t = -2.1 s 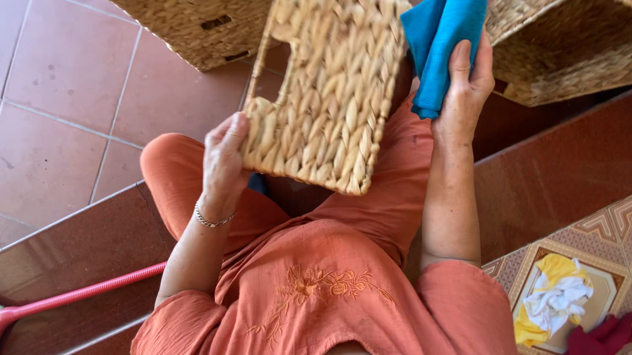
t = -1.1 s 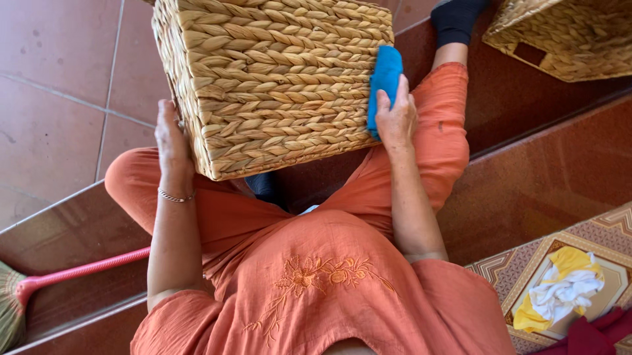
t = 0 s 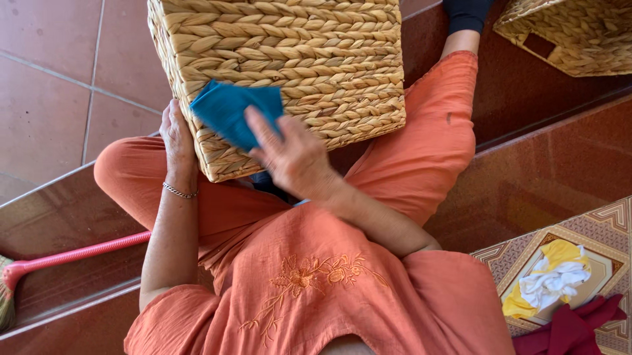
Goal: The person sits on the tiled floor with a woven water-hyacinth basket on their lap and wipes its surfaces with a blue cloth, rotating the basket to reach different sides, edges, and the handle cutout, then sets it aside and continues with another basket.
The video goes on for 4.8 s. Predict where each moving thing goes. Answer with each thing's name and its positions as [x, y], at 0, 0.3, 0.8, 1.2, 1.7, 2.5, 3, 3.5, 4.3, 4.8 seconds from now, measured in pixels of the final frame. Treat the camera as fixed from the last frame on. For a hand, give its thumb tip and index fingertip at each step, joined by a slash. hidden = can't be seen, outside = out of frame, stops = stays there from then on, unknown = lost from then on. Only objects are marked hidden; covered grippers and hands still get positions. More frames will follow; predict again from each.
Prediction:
blue cloth: [235, 111] [400, 81] [250, 89] [377, 84] [344, 21] [455, 53] [492, 68] [235, 135] [246, 111] [311, 63]
woven water-hyacinth basket: [278, 81] [280, 80] [279, 81] [277, 78] [278, 78] [301, 62] [334, 86] [340, 78] stops
left hand: [171, 101]/[185, 95] [173, 98]/[182, 93] [171, 101]/[185, 96] [171, 99]/[183, 94] [174, 101]/[185, 98] [152, 87]/[190, 65] [193, 102]/[220, 85] [205, 98]/[209, 83] [206, 97]/[214, 79] [205, 95]/[214, 78]
right hand: [266, 146]/[271, 108] [388, 92]/[417, 66] [280, 124]/[288, 85] [364, 99]/[394, 70] [341, 33]/outside [463, 56]/[463, 30] [479, 80]/[503, 59] [264, 152]/[260, 123] [283, 122]/[276, 100] [323, 97]/[336, 70]

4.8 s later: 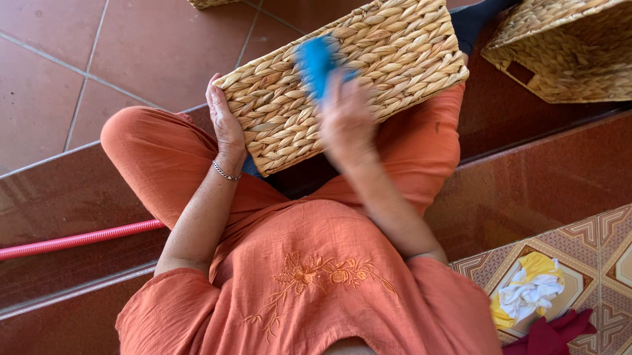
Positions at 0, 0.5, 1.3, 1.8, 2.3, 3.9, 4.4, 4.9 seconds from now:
blue cloth: [320, 67] [448, 37] [453, 19] [356, 39] [322, 52] [406, 144] [452, 120] [480, 106]
woven water-hyacinth basket: [344, 84] [333, 82] [309, 49] [220, 40] outside outside stops
left hand: [212, 90]/[221, 75] [214, 88]/[242, 76] [164, 46]/[194, 32] outside/[137, 13] outside unknown
right hand: [328, 101]/[344, 76] [433, 61]/[461, 35] [448, 28]/[464, 9] [356, 27]/[358, 25] [327, 43]/[321, 45] [430, 106]/[427, 92] [469, 127]/[457, 105] [511, 107]/[487, 81]

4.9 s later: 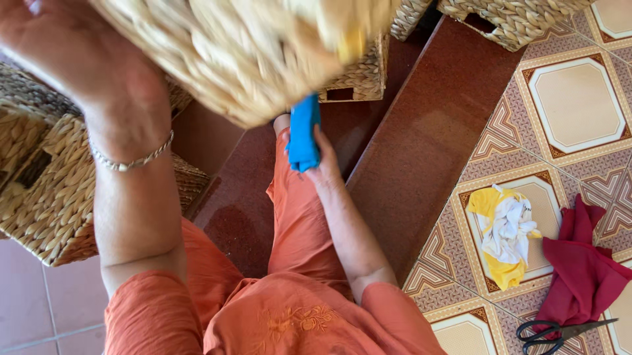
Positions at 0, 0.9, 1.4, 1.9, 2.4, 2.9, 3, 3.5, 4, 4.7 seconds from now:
blue cloth: [303, 133] [327, 131] [232, 182] [212, 213] [195, 174] [211, 35] [191, 65] [183, 63] [183, 196] [174, 224]
woven water-hyacinth basket: [252, 49] [178, 181] [222, 166] [231, 143] [217, 135] [216, 146] [209, 147] [208, 151] [200, 139] [187, 143]
left hand: outside [127, 145]/[139, 170] [193, 160]/[171, 146] [170, 201]/[201, 217] [164, 192]/[181, 187] [186, 202]/[195, 187] [175, 205]/[183, 190] [170, 207]/[184, 194] [158, 199]/[184, 199] [145, 202]/[158, 190]
right hand: [318, 118]/[294, 116] [330, 141]/[333, 126] [249, 205]/[241, 175] [237, 227]/[217, 208] [234, 188]/[208, 170] [218, 51]/[213, 12] [208, 93]/[202, 55] [203, 77]/[195, 49] [219, 209]/[197, 185] [210, 232]/[188, 216]

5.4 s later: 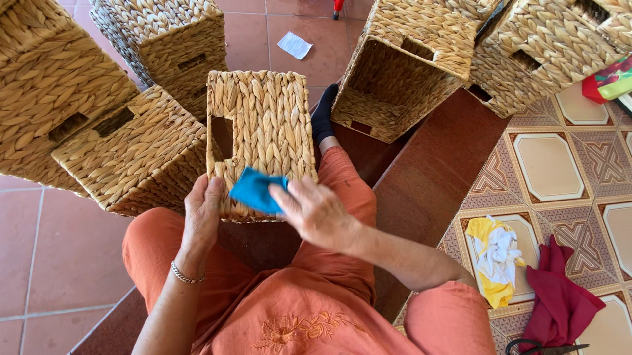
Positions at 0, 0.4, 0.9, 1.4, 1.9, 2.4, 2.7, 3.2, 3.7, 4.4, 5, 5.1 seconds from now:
blue cloth: [259, 190] [293, 83] [281, 124] [248, 211] [306, 102] [287, 163] [281, 185] [287, 133] [290, 140] [297, 103] [283, 108] [296, 96]
woven water-hyacinth basket: [260, 141] [281, 170] [274, 155] [263, 142] [275, 191] [250, 220] [271, 188] [264, 167] [264, 187] stops
left hand: [218, 180]/[226, 182] [234, 216]/[240, 212] [227, 187]/[231, 201] [206, 181]/[219, 188] [221, 224]/[231, 227] [198, 160]/[210, 174] [195, 183]/[202, 193] [187, 226]/[196, 214] [197, 218]/[203, 229] [209, 218]/[208, 233] [211, 211]/[209, 220] [210, 211]/[209, 219]
right hand: [284, 210]/[276, 187] [296, 114]/[307, 85] [293, 146]/[295, 122] [278, 224]/[265, 207] [313, 110]/[319, 83] [297, 172]/[289, 149] [293, 201]/[288, 172] [290, 147]/[296, 125] [287, 150]/[293, 129] [293, 121]/[307, 101] [288, 125]/[291, 106] [292, 113]/[300, 93]

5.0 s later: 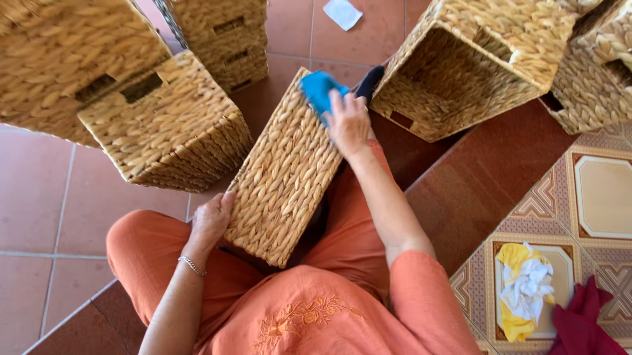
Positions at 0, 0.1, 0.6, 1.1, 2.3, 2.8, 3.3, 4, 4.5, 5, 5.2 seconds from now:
blue cloth: [322, 93] [338, 80] [259, 188] [257, 154] [331, 96] [240, 248] [288, 171] [345, 80] [246, 203] [268, 146] [235, 239]
woven water-hyacinth basket: [284, 170] [286, 169] [295, 167] [291, 148] [287, 167] [296, 172] [279, 192] [285, 166] [287, 171] [285, 167] [289, 156]
left hand: [232, 193]/[229, 200] [231, 192]/[229, 199] [233, 186]/[236, 200] [226, 162]/[233, 175] [230, 179]/[238, 189] [223, 189]/[234, 199] [224, 187]/[236, 198] [221, 190]/[227, 202] [218, 189]/[226, 196] [221, 178]/[225, 188] [223, 178]/[228, 188]
right hand: [324, 113]/[331, 92] [330, 98]/[343, 78] [283, 195]/[277, 187] [272, 175]/[266, 152] [327, 109]/[334, 86] [272, 242]/[260, 229] unknown

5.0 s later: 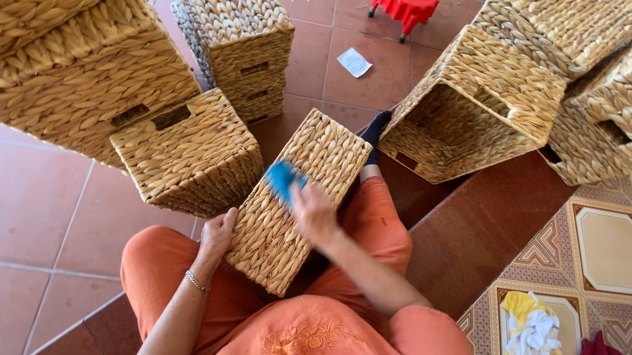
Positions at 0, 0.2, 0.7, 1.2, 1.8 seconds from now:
blue cloth: [284, 180] [246, 269] [324, 137] [306, 162] [246, 277]
left hand: [236, 208]/[238, 217] [237, 207]/[241, 217] [239, 209]/[239, 219] [240, 210]/[241, 222] [228, 219]/[235, 227]
right hand: [295, 200]/[297, 184] [274, 265]/[265, 254] [323, 158]/[332, 146] [317, 176]/[317, 165] [268, 278]/[263, 266]

